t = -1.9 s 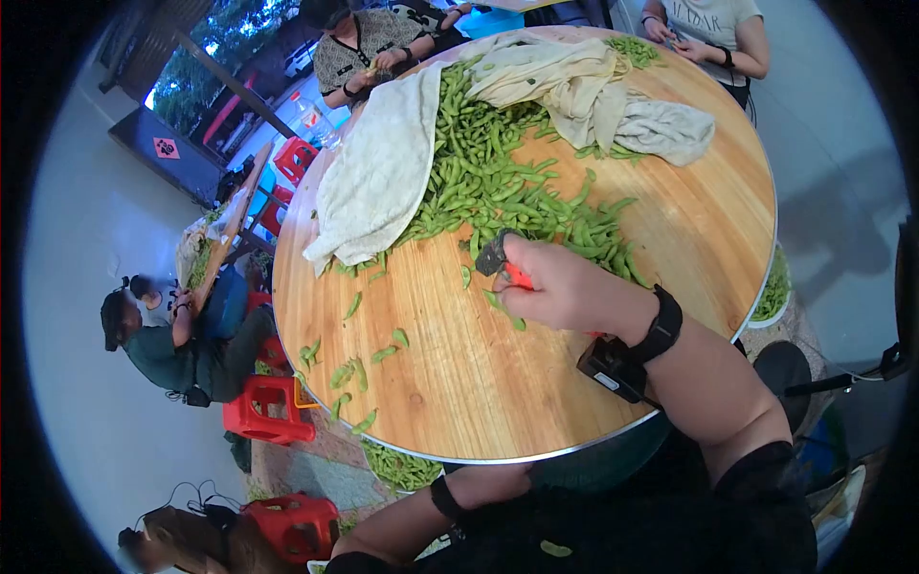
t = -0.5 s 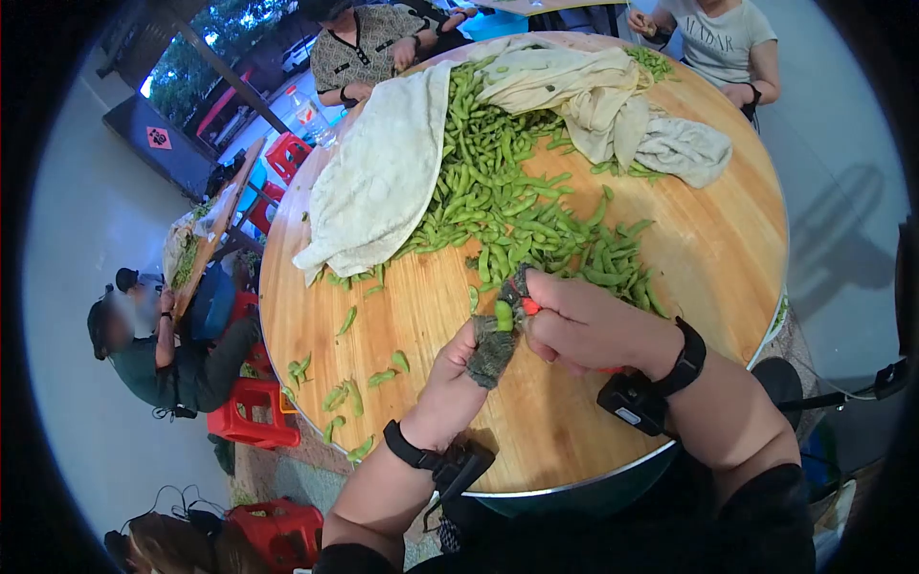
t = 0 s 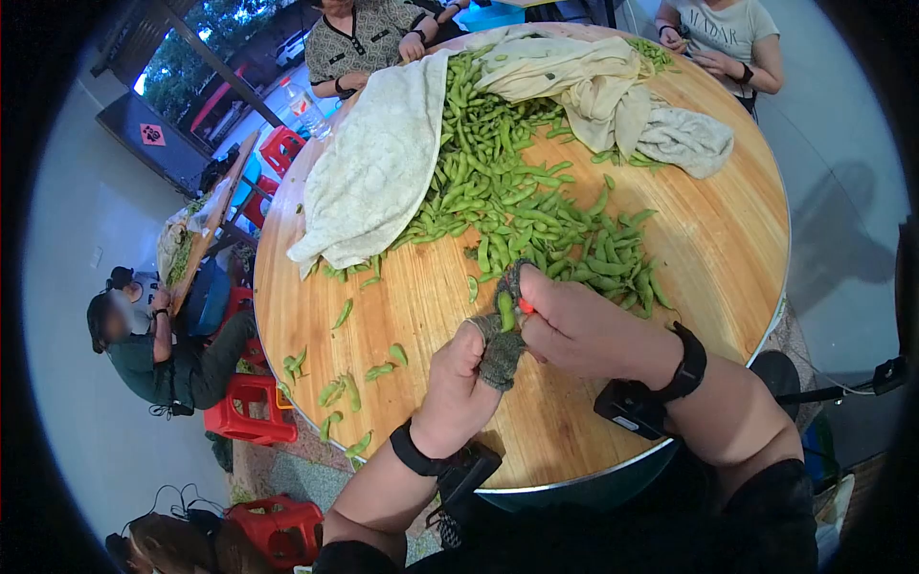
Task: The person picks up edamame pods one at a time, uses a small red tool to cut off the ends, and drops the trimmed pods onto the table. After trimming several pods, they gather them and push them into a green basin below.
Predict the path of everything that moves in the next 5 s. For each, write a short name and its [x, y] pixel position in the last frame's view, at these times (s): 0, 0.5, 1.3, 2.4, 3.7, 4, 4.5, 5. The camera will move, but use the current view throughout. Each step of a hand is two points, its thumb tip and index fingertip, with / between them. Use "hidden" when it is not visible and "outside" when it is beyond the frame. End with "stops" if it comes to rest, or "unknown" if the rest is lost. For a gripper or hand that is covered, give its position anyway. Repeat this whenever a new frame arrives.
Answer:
small red knife: [527, 306] [564, 345] [529, 327] [523, 331] [530, 315] [541, 312] [530, 326] [516, 354]
green edamame pod: [505, 310] [514, 321] [496, 336] [504, 345] [487, 341] [482, 321] [502, 325] [499, 381]
left hand: [512, 350]/[512, 342] [506, 360]/[524, 350] [491, 358]/[516, 364] [505, 351]/[527, 351] [511, 358]/[512, 342] [470, 324]/[497, 324] [504, 347]/[518, 332] [511, 360]/[524, 350]
right hand: [524, 322]/[534, 308] [538, 323]/[527, 327] [525, 340]/[522, 347] [524, 347]/[533, 328] [518, 328]/[535, 306] [524, 327]/[519, 292] [530, 336]/[523, 305] [527, 353]/[515, 331]

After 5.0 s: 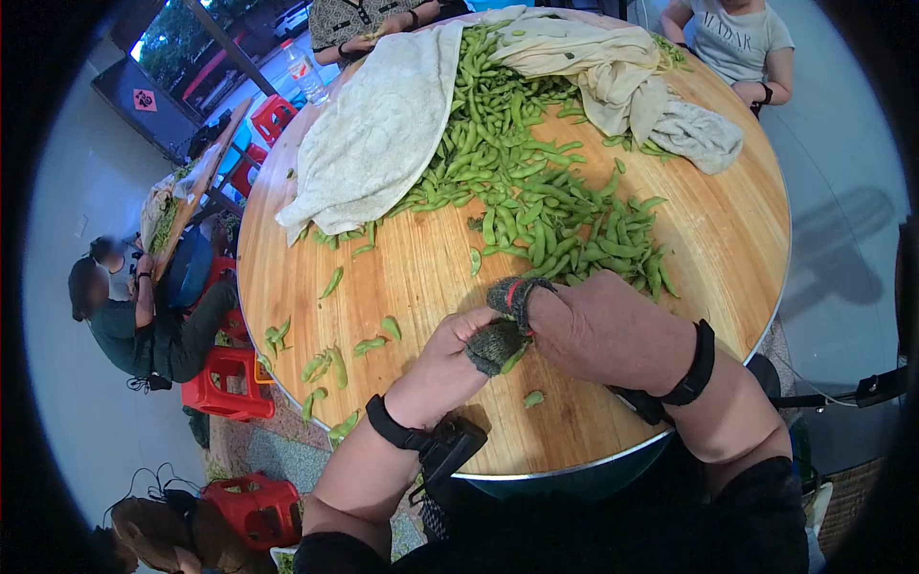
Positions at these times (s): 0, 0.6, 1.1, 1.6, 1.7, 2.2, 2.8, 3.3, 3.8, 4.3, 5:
small red knife: [530, 330] [548, 317] [540, 302] [526, 332] [523, 337] [524, 310] [561, 271] [575, 252] [594, 235] [584, 244] [556, 255]
green edamame pod: [513, 359] [529, 377] [529, 377] [529, 377] [529, 377] [529, 377] [529, 377] hidden hidden hidden hidden
left hand: [520, 337]/[533, 327] [517, 331]/[533, 318] [489, 303]/[505, 305] [517, 394]/[522, 373] [534, 424]/[529, 403] [560, 489]/[545, 469] [557, 502]/[576, 476] [430, 389]/[444, 352] [497, 330]/[514, 347] [507, 278]/[532, 272] [505, 289]/[514, 287]
right hand: [542, 330]/[530, 305] [532, 334]/[535, 296] [528, 319]/[540, 286] [541, 373]/[542, 352] [541, 348]/[543, 331] [543, 311]/[541, 294] [576, 275]/[578, 263] [582, 266]/[587, 250] [574, 243]/[584, 232] [566, 256]/[571, 243] [552, 270]/[560, 274]

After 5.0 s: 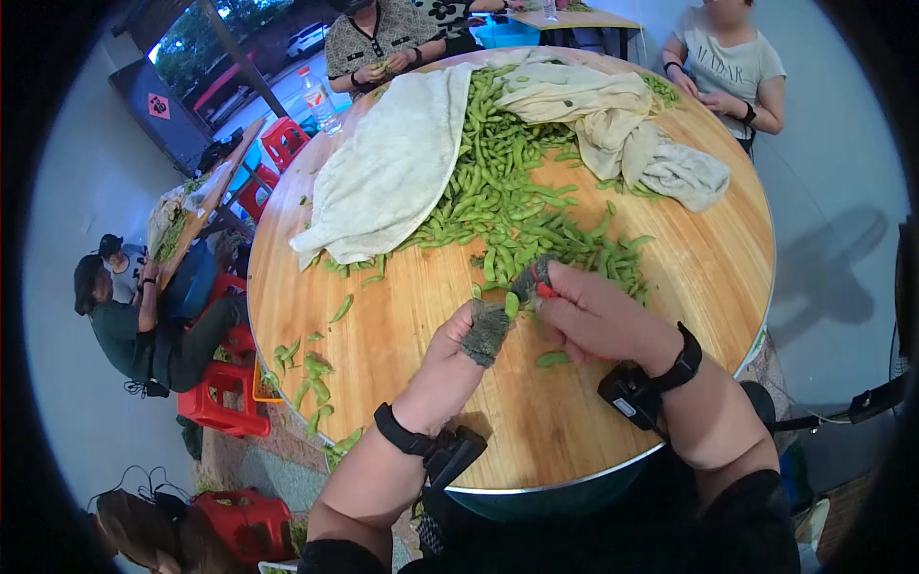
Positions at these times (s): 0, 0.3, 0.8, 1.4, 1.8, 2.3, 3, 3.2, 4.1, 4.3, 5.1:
small red knife: [547, 291] [541, 303] [541, 301] [539, 306] [530, 330] [546, 313] [545, 317] [561, 326] [548, 322] [551, 348] [557, 313]
green edamame pod: [511, 304] [513, 305] [510, 307] [513, 314] [509, 321] [506, 328] [508, 330] [504, 328] [525, 334] [510, 337] [452, 348]
left hand: [503, 320]/[511, 318] [504, 320]/[512, 325] [509, 330]/[511, 326] [506, 337]/[498, 336] [519, 351]/[517, 352] [505, 327]/[512, 338] [519, 340]/[523, 344] [514, 336]/[524, 334] [505, 332]/[512, 330] [527, 369]/[545, 357] [393, 284]/[413, 280]
right hand: [543, 305]/[550, 308] [541, 316]/[544, 314] [543, 312]/[538, 311] [536, 318]/[540, 303] [522, 340]/[533, 326] [530, 329]/[544, 322] [531, 332]/[544, 328] [530, 325]/[539, 334] [537, 334]/[541, 303] [533, 364]/[531, 333] [545, 363]/[544, 341]

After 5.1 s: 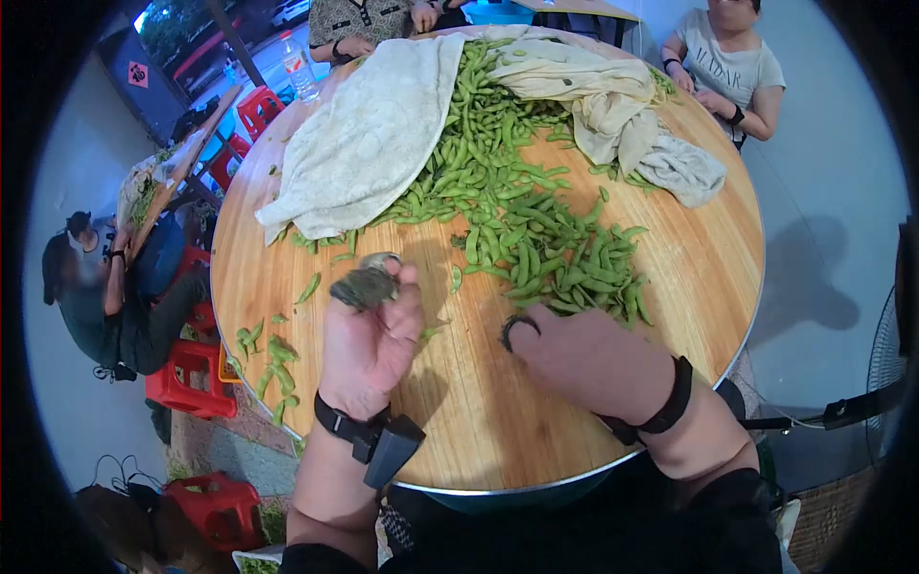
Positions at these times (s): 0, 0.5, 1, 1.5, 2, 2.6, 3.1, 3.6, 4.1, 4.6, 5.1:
small red knife: [551, 306] [554, 284] [562, 334] [535, 304] [573, 347] [527, 311] [539, 324] [528, 316] [527, 284] [526, 252] [557, 319]
green edamame pod: hidden [521, 316] [501, 295] [507, 312] [515, 312] [511, 331] [514, 327] hidden hidden hidden hidden
left hand: [367, 265]/[390, 262] [497, 321]/[514, 322] [501, 330]/[504, 339] [494, 350]/[494, 346] [502, 345]/[511, 346] [499, 332]/[515, 350] [503, 339]/[514, 343] [497, 323]/[513, 319] [366, 260]/[378, 248] [449, 281]/[468, 300] [488, 310]/[504, 309]
right hand: [533, 359]/[533, 334] [517, 293]/[517, 275] [536, 292]/[526, 294] [534, 313]/[522, 311] [540, 318]/[526, 316] [522, 325]/[533, 315] [528, 339]/[532, 318] [516, 329]/[519, 302] [461, 261]/[469, 244] [514, 265]/[523, 240] [537, 291]/[523, 283]

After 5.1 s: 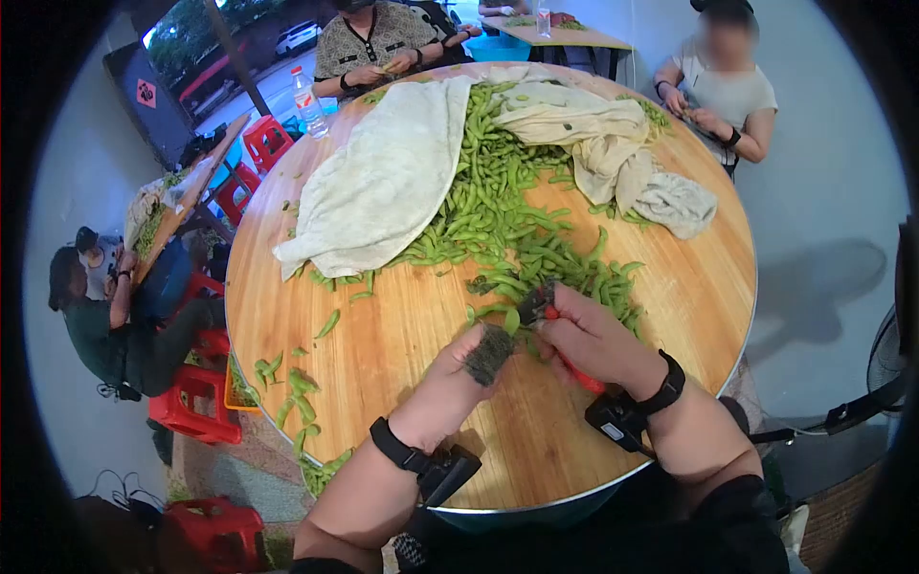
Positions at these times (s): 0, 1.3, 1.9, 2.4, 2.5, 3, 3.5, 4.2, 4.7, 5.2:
small red knife: [563, 352] [563, 322] [549, 347] [573, 376] [546, 339] [553, 347] [542, 352] [553, 348] [562, 345] [567, 360]
green edamame pod: [511, 320] [541, 328] [508, 345] [521, 336] [516, 339] [516, 325] [509, 334] hidden hidden hidden
left hand: [501, 346]/[516, 344] [511, 372]/[512, 374] [510, 374]/[515, 368] [515, 365]/[525, 363] [509, 363]/[523, 365] [517, 366]/[516, 363] [517, 372]/[518, 372] [402, 308]/[423, 295] [490, 341]/[498, 325] [511, 356]/[521, 353]
right hand: [545, 328]/[533, 321] [548, 337]/[548, 331] [531, 352]/[541, 350] [533, 336]/[537, 349] [530, 341]/[536, 350] [532, 347]/[545, 339] [532, 352]/[549, 340] [484, 325]/[485, 317] [508, 309]/[511, 303] [545, 323]/[536, 328]

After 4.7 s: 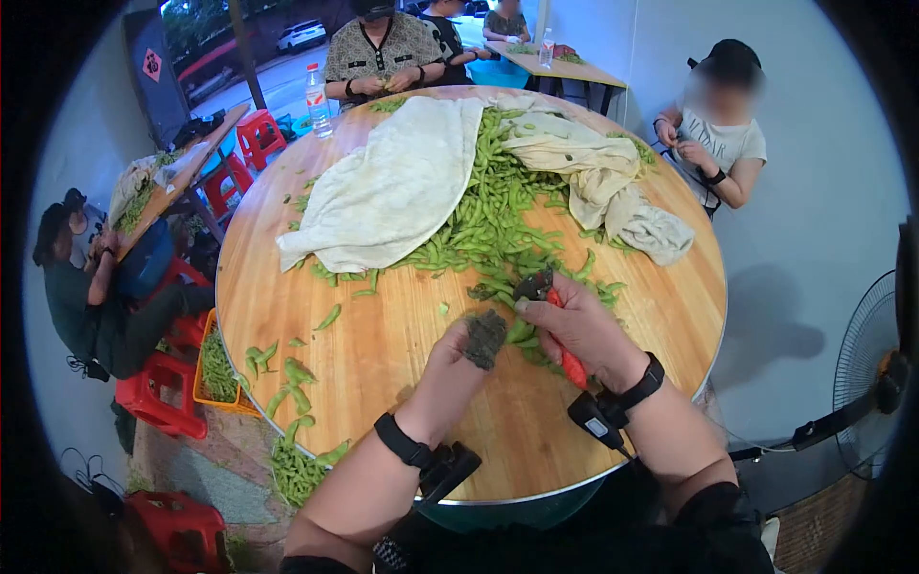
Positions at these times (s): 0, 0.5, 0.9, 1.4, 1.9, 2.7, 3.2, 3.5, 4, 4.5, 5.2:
small red knife: [564, 342] [566, 358] [550, 331] [550, 334] [581, 367] [536, 355] [542, 344] [542, 357] [573, 366] [570, 360] [557, 340]
green edamame pod: hidden [523, 328] [520, 333] [527, 340] [534, 343] [511, 366] [518, 355] [518, 359] [535, 344] [526, 338] [521, 347]
left hand: [499, 337]/[506, 324] [514, 353]/[523, 351] [510, 359]/[515, 357] [515, 363]/[520, 365] [517, 366]/[524, 375] [504, 373]/[510, 372] [508, 364]/[513, 362] [507, 363]/[513, 367] [500, 350]/[516, 347] [519, 367]/[521, 364] [508, 353]/[516, 355]
right hand: [521, 308]/[521, 304] [548, 324]/[539, 328] [549, 341]/[549, 345] [546, 339]/[543, 339] [556, 341]/[555, 350] [526, 356]/[526, 358] [532, 356]/[541, 357] [531, 366]/[545, 358] [548, 333]/[544, 346] [546, 340]/[545, 351] [539, 348]/[534, 352]

